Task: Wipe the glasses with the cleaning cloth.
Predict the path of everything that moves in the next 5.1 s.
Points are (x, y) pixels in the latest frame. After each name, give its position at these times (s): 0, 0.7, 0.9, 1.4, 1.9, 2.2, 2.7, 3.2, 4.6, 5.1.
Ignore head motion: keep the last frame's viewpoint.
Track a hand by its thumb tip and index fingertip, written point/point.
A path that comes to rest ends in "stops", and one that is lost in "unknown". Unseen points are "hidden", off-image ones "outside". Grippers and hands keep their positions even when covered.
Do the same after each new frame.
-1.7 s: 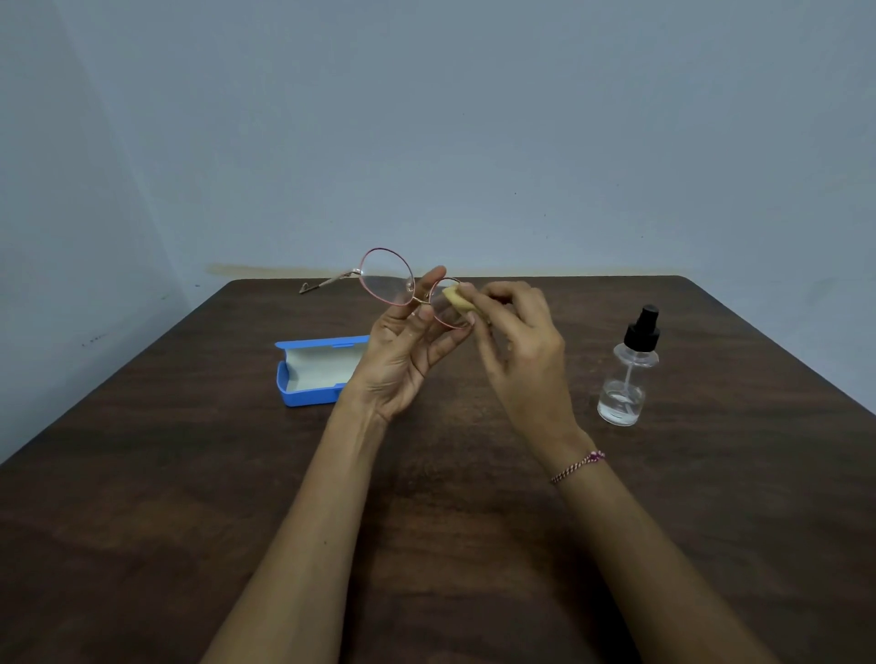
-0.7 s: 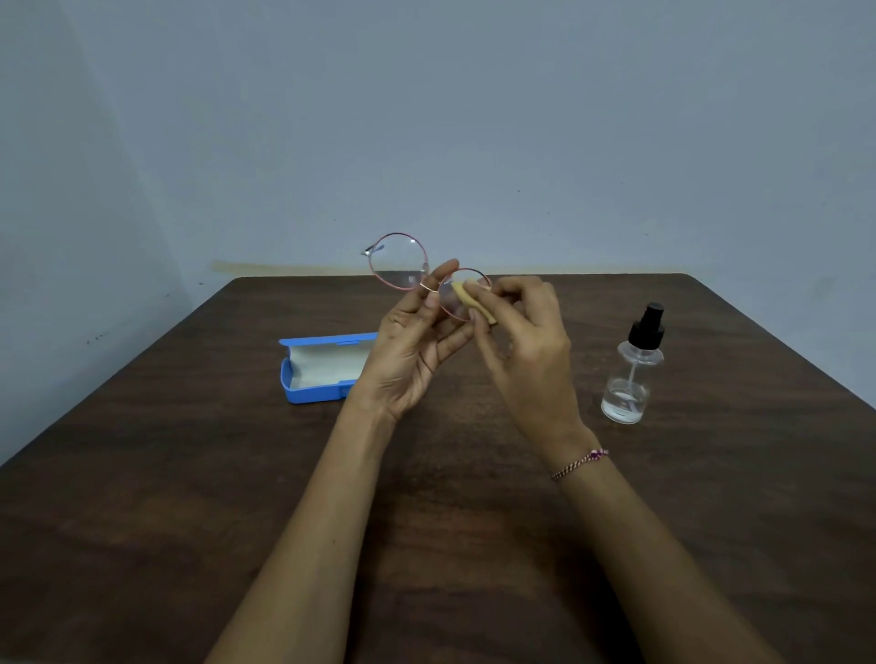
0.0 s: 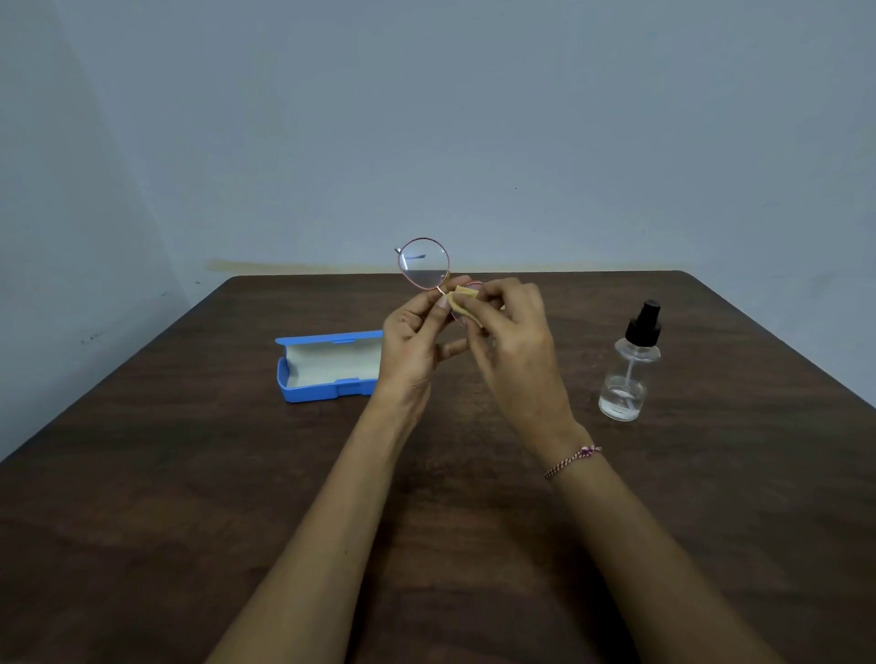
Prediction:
round wire-frame glasses: (438, 281) (427, 282) (434, 281) (425, 294) (412, 308) (407, 312) (401, 304) (418, 307) (418, 302) (432, 304)
yellow cleaning cloth: (463, 303) (490, 309) (499, 306) (474, 319) (468, 316) (450, 329) (501, 317) (487, 318) (500, 329) (500, 332)
left hand: (451, 296)/(468, 282) (437, 296)/(454, 274) (442, 297)/(452, 284) (419, 297)/(428, 301) (409, 308)/(421, 311) (402, 310)/(416, 313) (397, 295)/(407, 299) (416, 299)/(427, 302) (417, 298)/(425, 300) (433, 302)/(442, 306)
right hand: (469, 312)/(460, 289) (482, 306)/(486, 286) (488, 303)/(491, 284) (476, 323)/(469, 301) (474, 330)/(465, 307) (460, 348)/(441, 322) (516, 311)/(515, 301) (496, 315)/(491, 310) (523, 307)/(511, 313) (503, 326)/(519, 309)

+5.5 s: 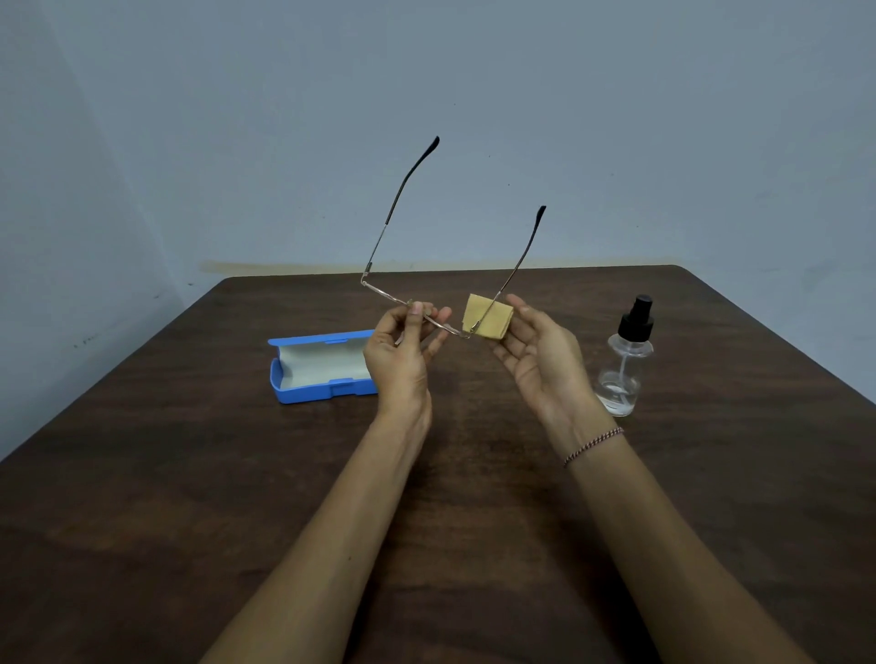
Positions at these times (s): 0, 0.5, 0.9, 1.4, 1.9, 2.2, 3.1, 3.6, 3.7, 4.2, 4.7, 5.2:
round wire-frame glasses: (418, 305) (413, 303) (425, 301) (422, 300) (421, 299) (416, 293) (401, 286) (397, 287) (393, 287) (399, 287) (409, 292) (434, 295)
yellow cleaning cloth: (487, 316) (480, 313) (478, 316) (477, 315) (471, 322) (514, 294) (514, 297) (537, 287) (543, 281) (535, 283) (484, 309) (492, 308)
left hand: (418, 303)/(427, 305) (413, 301)/(421, 300) (427, 298)/(436, 299) (425, 295)/(435, 296) (423, 296)/(430, 299) (421, 292)/(428, 299) (399, 287)/(412, 293) (394, 289)/(408, 294) (389, 288)/(403, 292) (397, 289)/(410, 291) (412, 290)/(422, 295) (433, 295)/(443, 299)
right hand: (516, 311)/(502, 297) (489, 316)/(498, 298) (477, 318)/(478, 306) (474, 319)/(487, 304) (468, 327)/(473, 313) (508, 299)/(518, 286) (508, 304)/(527, 282) (530, 295)/(555, 279) (537, 289)/(562, 268) (528, 293)/(537, 274) (478, 319)/(486, 302) (484, 315)/(492, 307)

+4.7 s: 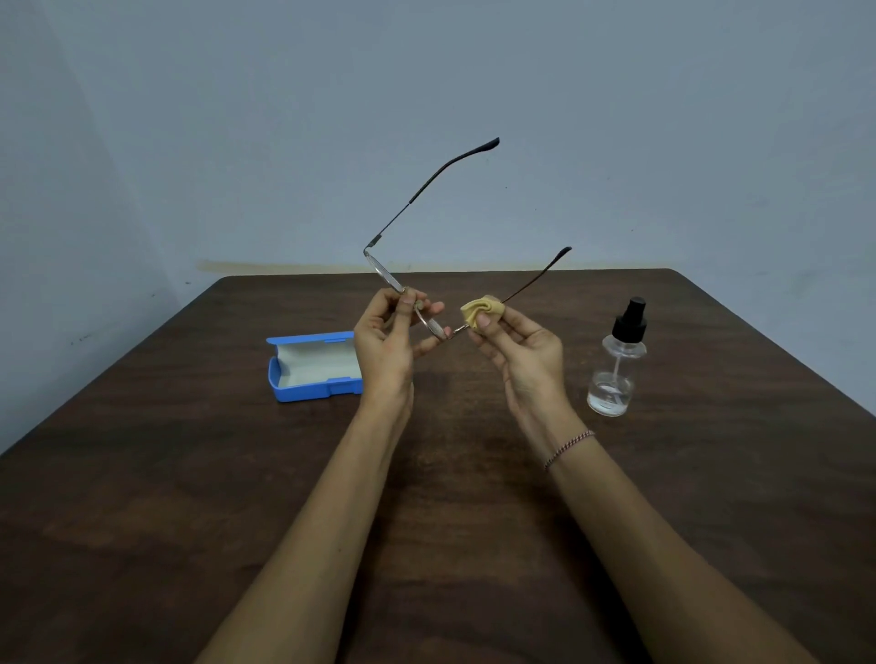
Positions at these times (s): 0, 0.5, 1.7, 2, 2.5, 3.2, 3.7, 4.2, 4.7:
round wire-frame glasses: (408, 293) (433, 297) (407, 309) (415, 318) (392, 301) (471, 298) (464, 293) (467, 303) (466, 301)
yellow cleaning cloth: (482, 311) (490, 310) (538, 280) (542, 285) (511, 292) (489, 285) (473, 281) (480, 293) (486, 288)
left hand: (411, 291)/(421, 296) (432, 296)/(441, 301) (401, 305)/(409, 293) (384, 280)/(395, 283) (366, 271)/(367, 271) (485, 326)/(459, 289) (464, 322)/(445, 269) (469, 333)/(450, 270) (471, 326)/(446, 273)
right hand: (476, 320)/(483, 303) (482, 316)/(490, 309) (528, 282)/(542, 269) (529, 285)/(543, 273) (500, 302)/(511, 283) (493, 299)/(493, 282) (498, 288)/(486, 275) (474, 303)/(471, 289) (481, 297)/(477, 279)

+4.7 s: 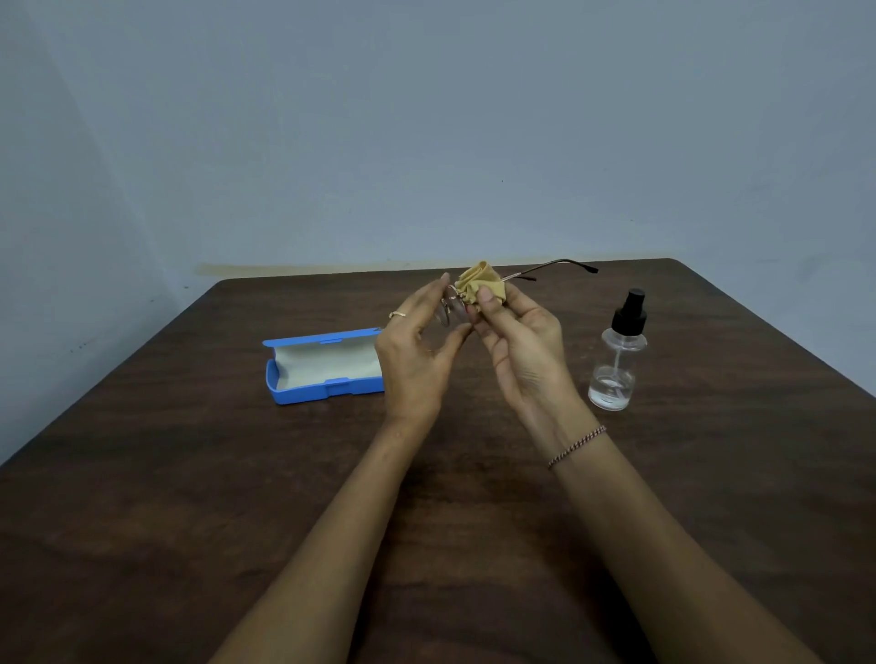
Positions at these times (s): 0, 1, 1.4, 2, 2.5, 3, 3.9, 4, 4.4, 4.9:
round wire-frame glasses: (461, 297) (462, 301) (443, 300) (453, 306) (455, 302) (454, 303) (449, 299) (451, 300) (441, 307) (444, 309)
yellow cleaning cloth: (480, 283) (489, 285) (474, 279) (491, 280) (507, 267) (501, 266) (540, 255) (511, 266) (458, 300) (461, 293)
left hand: (467, 322)/(440, 270) (471, 322)/(448, 281) (455, 325)/(427, 282) (466, 331)/(435, 287) (468, 332)/(440, 290) (465, 332)/(438, 296) (457, 328)/(428, 296) (457, 329)/(432, 292) stops
right hand: (476, 293)/(471, 275) (483, 294)/(483, 282) (468, 286)/(467, 274) (485, 288)/(484, 279) (500, 275)/(502, 264) (499, 273)/(498, 262) (540, 254)/(536, 248) (508, 269)/(506, 260) (446, 303)/(442, 299) (452, 306)/(461, 287)

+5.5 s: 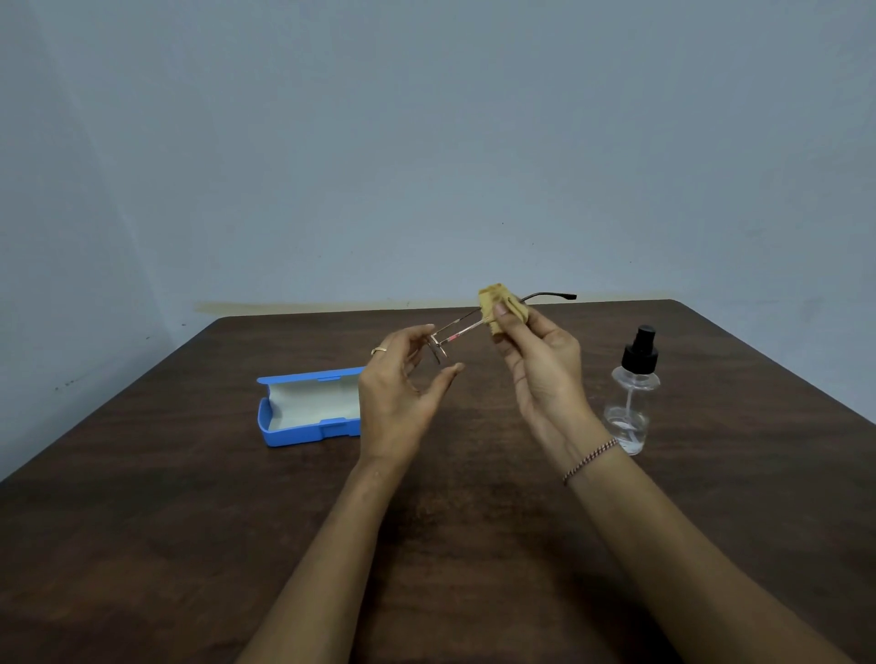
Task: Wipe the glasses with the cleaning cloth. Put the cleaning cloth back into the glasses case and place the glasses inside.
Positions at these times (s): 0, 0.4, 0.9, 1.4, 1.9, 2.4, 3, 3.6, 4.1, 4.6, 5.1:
round wire-frame glasses: (450, 338) (438, 328) (421, 327) (449, 349) (460, 354) (480, 374) (489, 403) (489, 415) (486, 415) (476, 418) (476, 418)
yellow cleaning cloth: (501, 307) (539, 286) (523, 310) (493, 468) (499, 473) (499, 473) (499, 473) (499, 473) (499, 473) (510, 474) (478, 454)
left hand: (463, 365)/(434, 326) (448, 357)/(418, 320) (432, 348)/(401, 316) (444, 345)/(420, 335) (435, 338)/(425, 343) (452, 353)/(450, 361) (447, 373)/(435, 411) (428, 395)/(432, 430) (439, 379)/(431, 406) (501, 438)/(480, 441) (462, 427)/(470, 435)
right hand: (495, 310)/(495, 298) (538, 286)/(540, 279) (515, 313)/(518, 299) (505, 472)/(493, 447) (546, 382)/(529, 374) (533, 375)/(531, 364) (549, 387)/(544, 377) (546, 402)/(545, 425) (557, 389)/(545, 387) (545, 416)/(543, 420) (487, 446)/(477, 423)

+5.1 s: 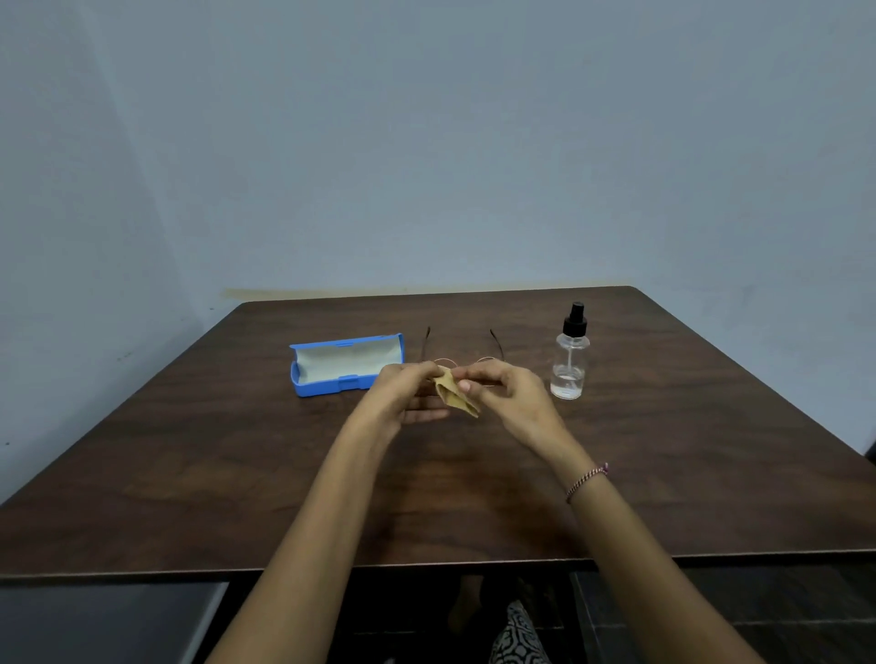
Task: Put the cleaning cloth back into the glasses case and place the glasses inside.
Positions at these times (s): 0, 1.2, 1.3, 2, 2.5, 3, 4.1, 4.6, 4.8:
yellow cleaning cloth: (454, 392) (391, 378) (390, 377) (344, 364) (340, 359) (345, 364) (352, 372) (348, 376) (346, 381)
left hand: (443, 374)/(449, 379) (369, 379)/(381, 385) (368, 379)/(373, 382) (309, 365)/(294, 352) (307, 354)/(288, 341) (311, 361)/(286, 340) (302, 355)/(303, 355) (304, 369)/(306, 390) (300, 372)/(303, 391)
right hand: (460, 384)/(453, 370) (429, 343)/(412, 346) (430, 349)/(408, 349) (386, 354)/(391, 346) (384, 343)/(384, 337) (385, 347)/(383, 339) (395, 356)/(378, 353) (392, 363)/(380, 368) (391, 367)/(373, 370)

